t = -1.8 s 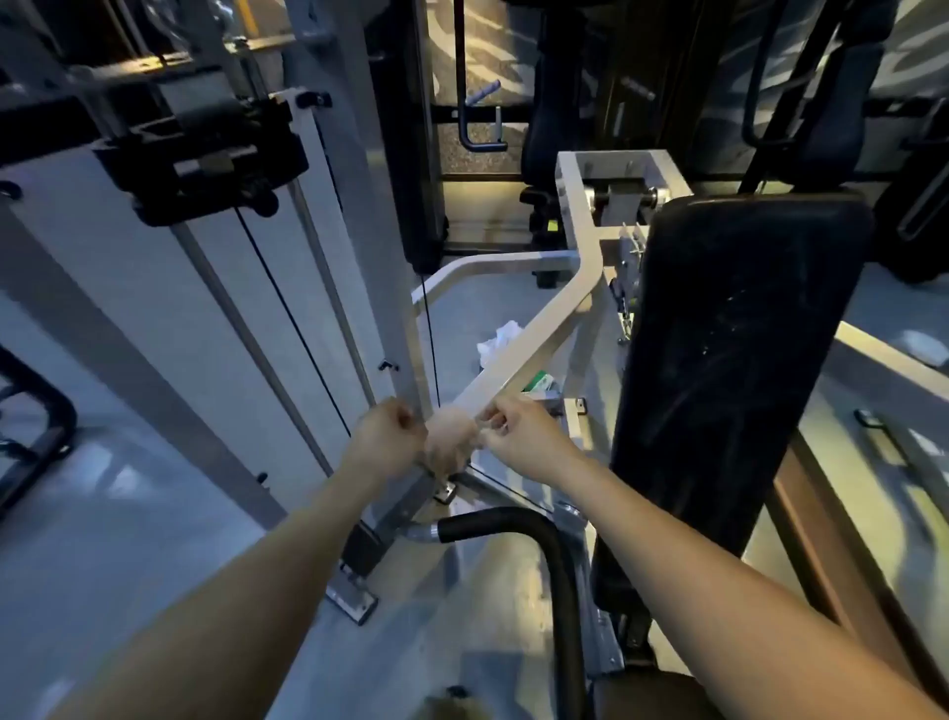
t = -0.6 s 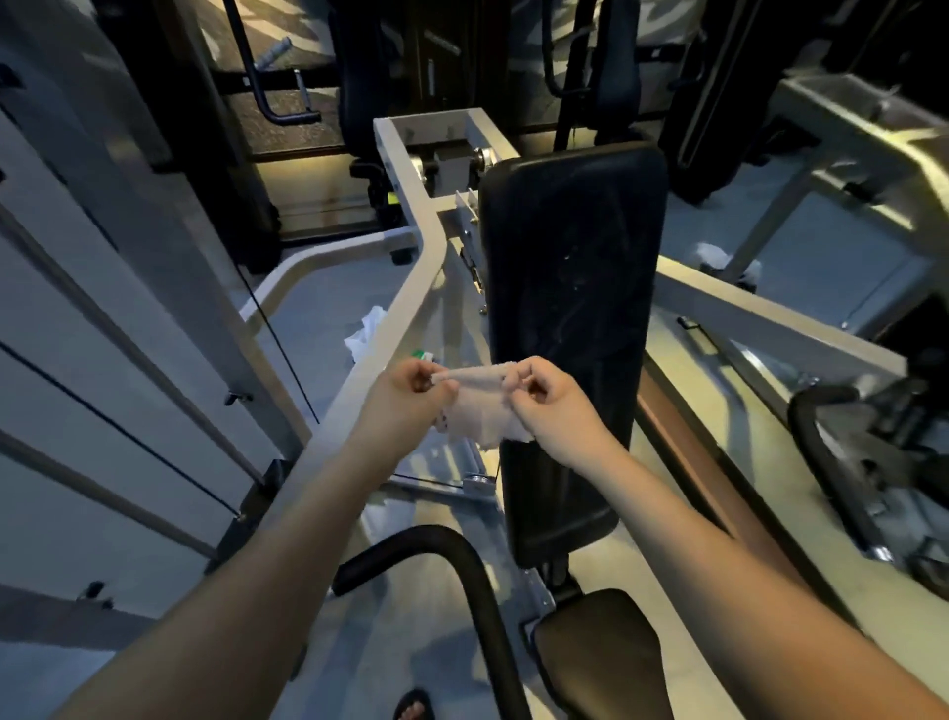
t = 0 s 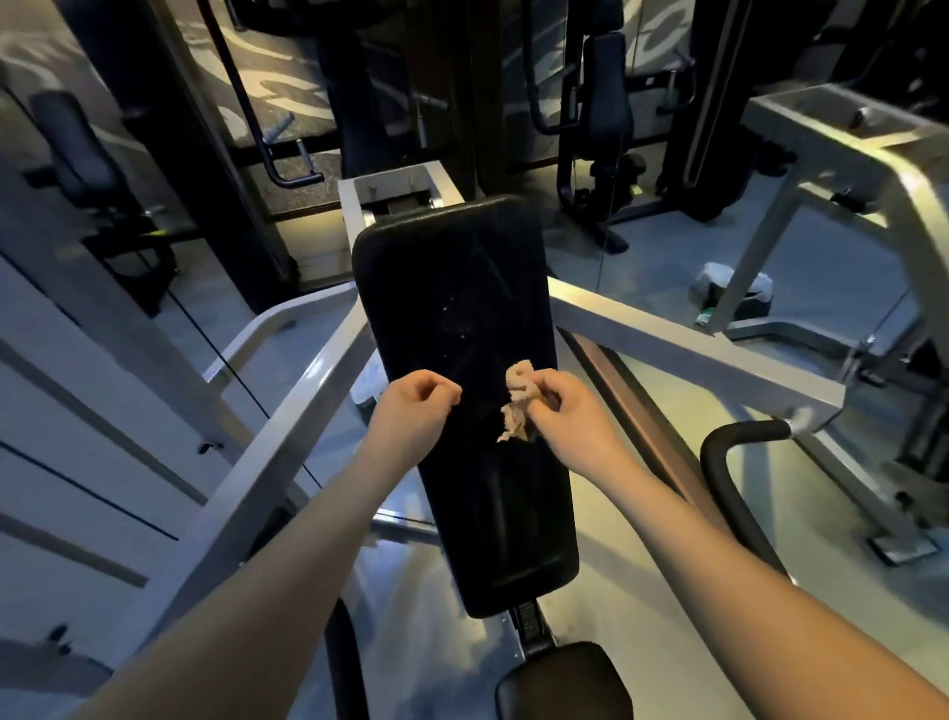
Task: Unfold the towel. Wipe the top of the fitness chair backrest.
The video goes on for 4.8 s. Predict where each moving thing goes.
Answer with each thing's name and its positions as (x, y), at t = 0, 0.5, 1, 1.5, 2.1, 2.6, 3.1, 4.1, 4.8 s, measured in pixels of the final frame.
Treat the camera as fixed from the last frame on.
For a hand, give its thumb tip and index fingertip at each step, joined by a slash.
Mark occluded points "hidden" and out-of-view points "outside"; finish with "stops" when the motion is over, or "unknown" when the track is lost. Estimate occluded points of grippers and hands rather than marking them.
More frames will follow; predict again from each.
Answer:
small beige towel: (519, 401) (510, 194) (498, 192) (470, 196) (442, 203) (409, 213) (413, 216) (484, 192) (543, 269)
left hand: (447, 387)/(463, 395) (335, 226)/(341, 230) (353, 208)/(365, 234) (347, 212)/(363, 237) (349, 210)/(363, 238) (350, 212)/(365, 237) stops
right hand: (522, 394)/(512, 388) (530, 210)/(501, 193) (517, 201)/(488, 194) (490, 203)/(460, 199) (451, 200)/(438, 197) (437, 214)/(405, 212) (425, 217)/(407, 208) (502, 212)/(480, 203) (541, 230)/(520, 230)

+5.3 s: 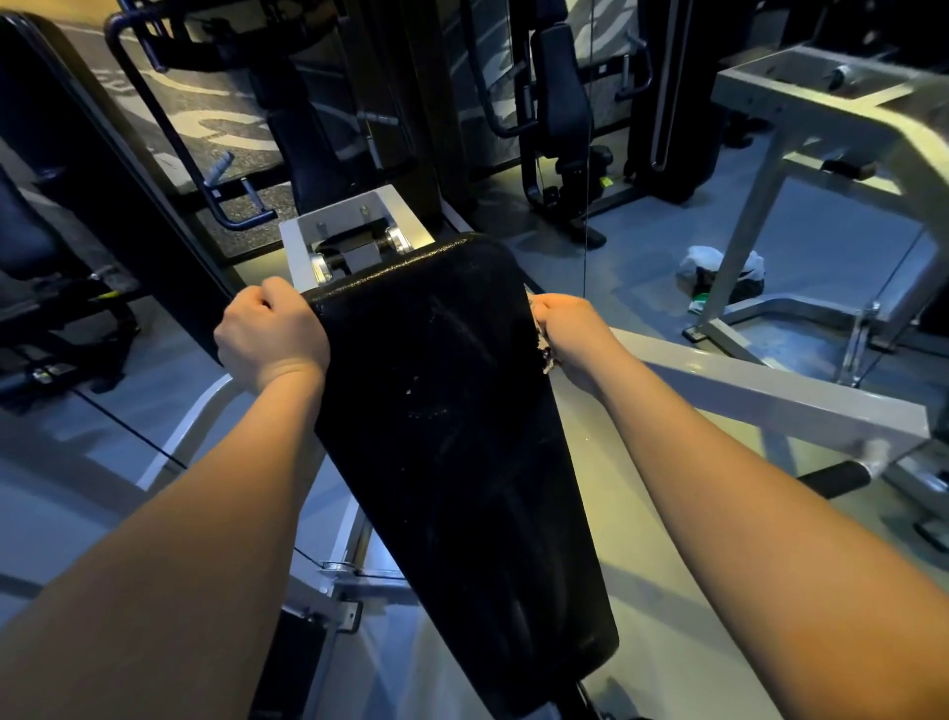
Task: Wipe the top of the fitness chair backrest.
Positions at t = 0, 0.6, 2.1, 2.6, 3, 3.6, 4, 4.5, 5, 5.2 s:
small beige towel: (541, 344) (537, 335) (512, 311) (503, 296) (482, 325) (463, 257) (472, 237) (399, 314) (377, 346) (381, 320)
right hand: (525, 311)/(511, 326) (535, 311)/(508, 307) (522, 349)/(513, 310) (514, 316)/(510, 296) (502, 350)/(486, 322) (488, 282)/(477, 267) (488, 262)/(482, 247) (415, 338)/(406, 325) (396, 349)/(386, 339) (396, 340)/(388, 324)

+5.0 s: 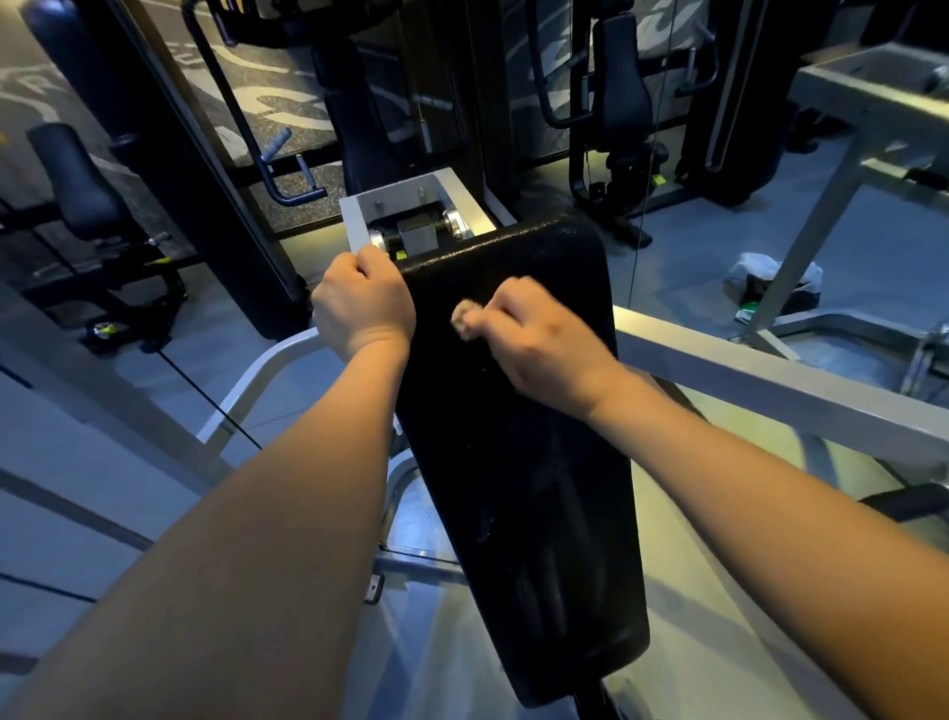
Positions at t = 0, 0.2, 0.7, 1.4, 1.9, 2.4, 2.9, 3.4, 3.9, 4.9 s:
small beige towel: (466, 319) (471, 294) (440, 321) (530, 267) (584, 330) (558, 203) (592, 304) (620, 387) (603, 417) (623, 438)
left hand: (353, 258)/(377, 289) (350, 260)/(375, 287) (349, 261)/(376, 281) (356, 254)/(379, 282) (400, 236)/(380, 233) (483, 301)/(453, 231) (480, 303)/(453, 235) (481, 303)/(454, 235) (476, 305)/(449, 242) (476, 298)/(446, 244)
right hand: (486, 323)/(473, 314) (484, 315)/(476, 299) (469, 326)/(454, 317) (558, 296)/(543, 283) (602, 358)/(587, 339) (585, 258)/(558, 218) (610, 236)/(584, 219) (618, 323)/(599, 324) (580, 393)/(586, 389) (623, 392)/(609, 415)

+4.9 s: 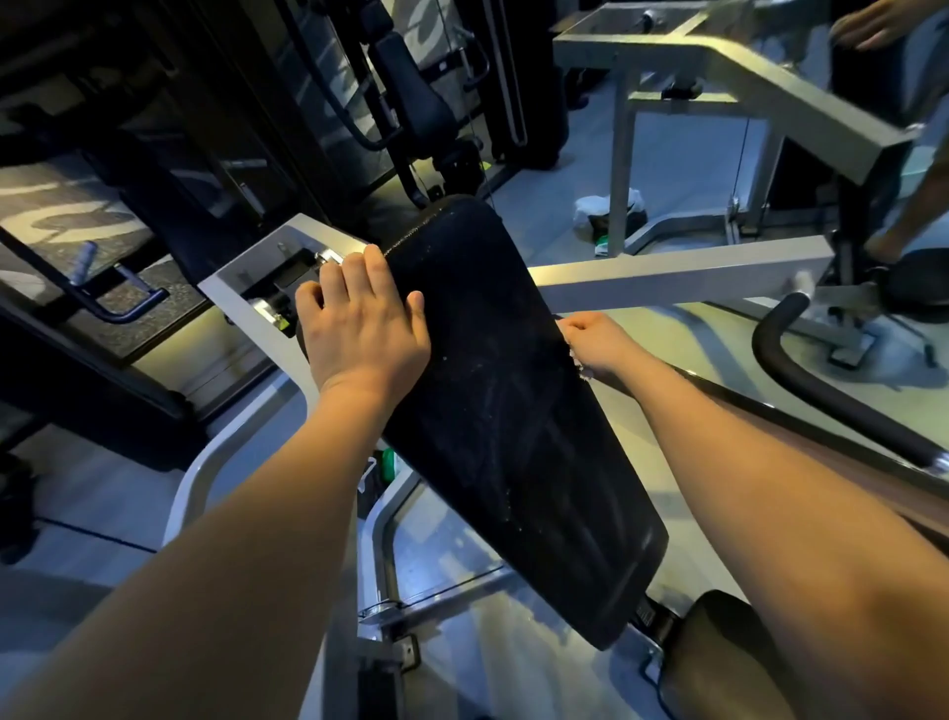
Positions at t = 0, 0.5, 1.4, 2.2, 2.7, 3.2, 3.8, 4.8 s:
small beige towel: (578, 362) (538, 311) (526, 300) (525, 309) (503, 321) (461, 355) (449, 345) (504, 318)
right hand: (561, 325)/(558, 350) (553, 306)/(555, 296) (536, 288)/(532, 268) (537, 324)/(529, 301) (511, 343)/(507, 318) (464, 402)/(465, 338) (463, 368)/(454, 343) (509, 334)/(519, 314)

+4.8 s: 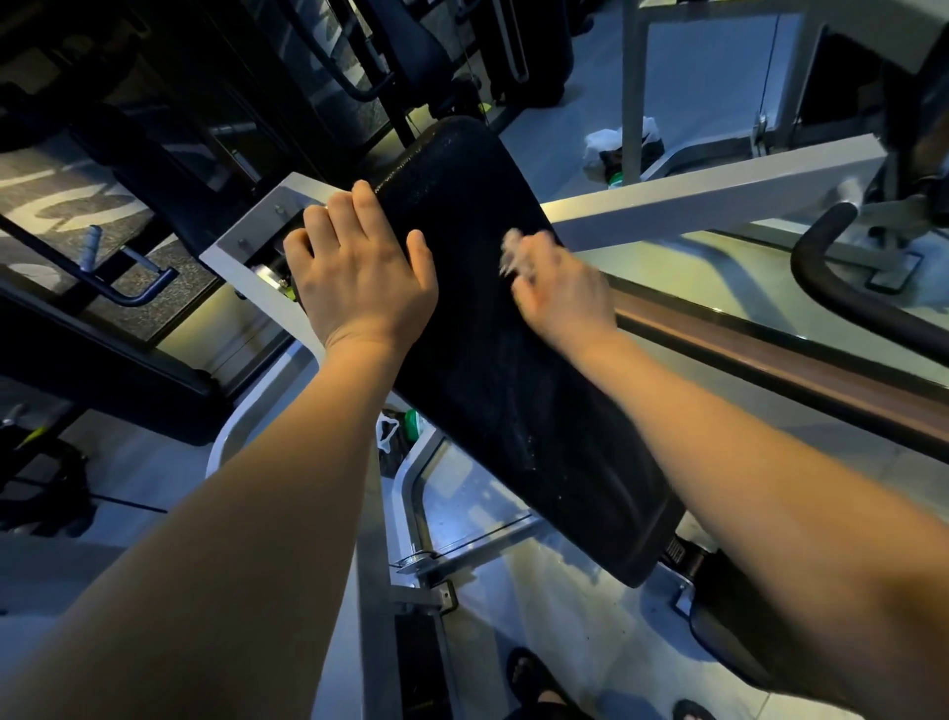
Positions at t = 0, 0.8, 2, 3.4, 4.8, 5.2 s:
small beige towel: (515, 255) (488, 368) (576, 307) (503, 297) (384, 339) (387, 335)
left hand: (412, 229)/(350, 193) (412, 230)/(350, 192) (411, 231)/(349, 193) (334, 217)/(337, 212) (298, 234)/(326, 234) (298, 233)/(326, 234)
right hand: (522, 272)/(531, 250) (503, 383)/(509, 362) (579, 323)/(592, 323) (507, 311)/(519, 292) (398, 333)/(380, 314) (403, 335)/(385, 316)

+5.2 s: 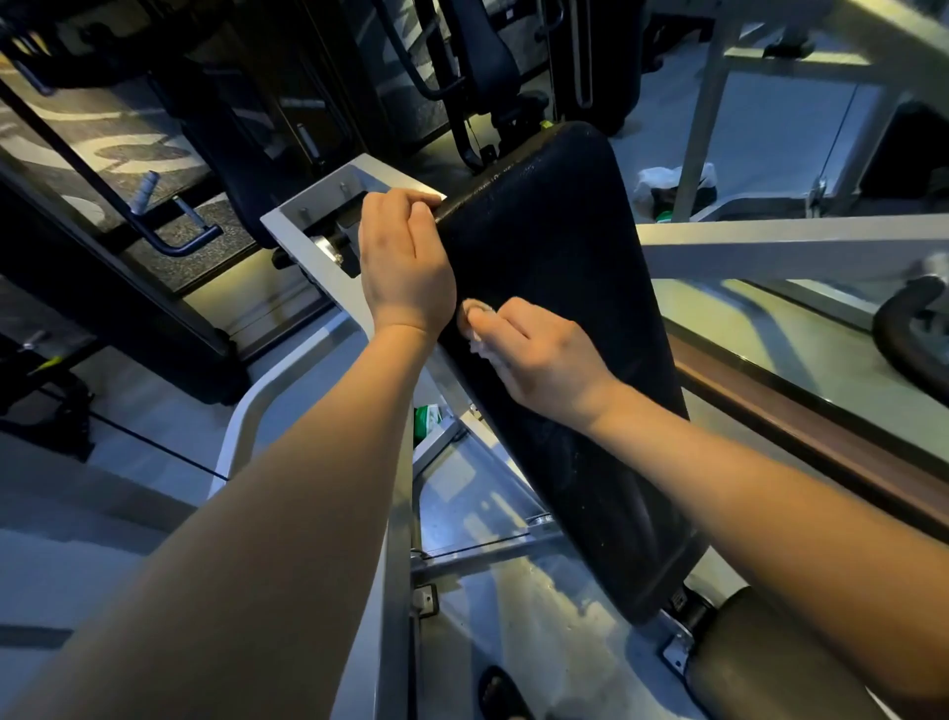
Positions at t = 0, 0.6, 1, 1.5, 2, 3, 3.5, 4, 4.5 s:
small beige towel: (474, 324) (564, 180) (486, 195) (539, 122) (471, 177) (415, 190) (460, 156) (445, 174) (382, 218)
left hand: (413, 207)/(434, 214) (413, 210)/(435, 215) (413, 210)/(435, 217) (406, 210)/(432, 214) (411, 246)/(395, 236) (432, 291)/(385, 255) (430, 291)/(382, 251) (429, 289)/(384, 254) (345, 214)/(337, 185)
right hand: (493, 327)/(474, 305) (563, 207)/(583, 164) (503, 215)/(480, 181) (558, 119)/(534, 135) (489, 182)/(465, 190) (419, 179)/(406, 178) (467, 161)/(485, 168) (463, 170)/(475, 184) (382, 189)/(373, 197)

